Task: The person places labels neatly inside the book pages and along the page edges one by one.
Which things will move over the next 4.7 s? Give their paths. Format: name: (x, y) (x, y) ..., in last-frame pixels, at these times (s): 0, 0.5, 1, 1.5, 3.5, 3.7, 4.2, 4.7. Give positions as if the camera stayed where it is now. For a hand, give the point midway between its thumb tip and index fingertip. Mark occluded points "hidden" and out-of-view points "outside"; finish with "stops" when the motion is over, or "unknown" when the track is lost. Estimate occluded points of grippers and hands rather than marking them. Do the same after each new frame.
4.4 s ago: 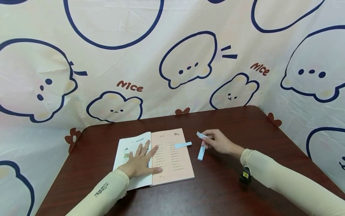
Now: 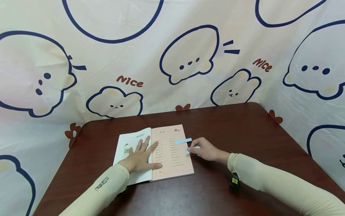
light blue sticky label: (192, 149) (188, 153) (184, 154) stops
right hand: (187, 152) (182, 155) (179, 156) stops

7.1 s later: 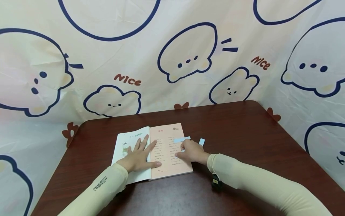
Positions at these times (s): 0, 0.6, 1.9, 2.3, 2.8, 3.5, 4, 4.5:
right hand: (177, 154) (177, 155) (177, 153) (178, 154) (182, 153) (184, 154) (180, 156) (177, 150)

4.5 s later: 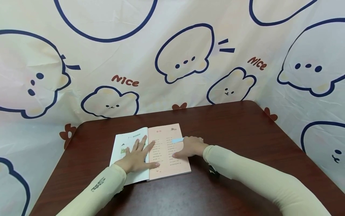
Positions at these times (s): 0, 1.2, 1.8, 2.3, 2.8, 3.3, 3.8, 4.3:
right hand: (175, 151) (177, 153) (183, 153) (178, 155) (173, 152) (175, 152) (180, 152) (184, 152)

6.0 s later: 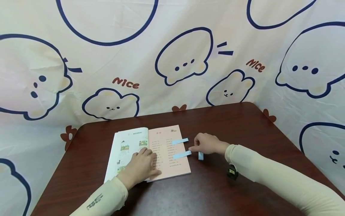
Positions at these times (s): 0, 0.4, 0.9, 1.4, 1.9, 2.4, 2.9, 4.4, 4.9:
left hand: (155, 165) (156, 170) (154, 169) (158, 153) (151, 154) (149, 160) (146, 163) (146, 158) (150, 149)
right hand: (191, 150) (193, 150) (195, 148) (197, 148) (197, 149) (197, 148) (198, 149) (192, 149) (191, 150)

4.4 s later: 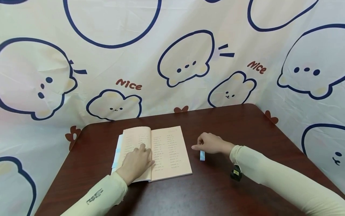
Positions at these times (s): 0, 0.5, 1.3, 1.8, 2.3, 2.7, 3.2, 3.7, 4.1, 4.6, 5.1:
left hand: (148, 158) (152, 149) (152, 151) (150, 155) stops

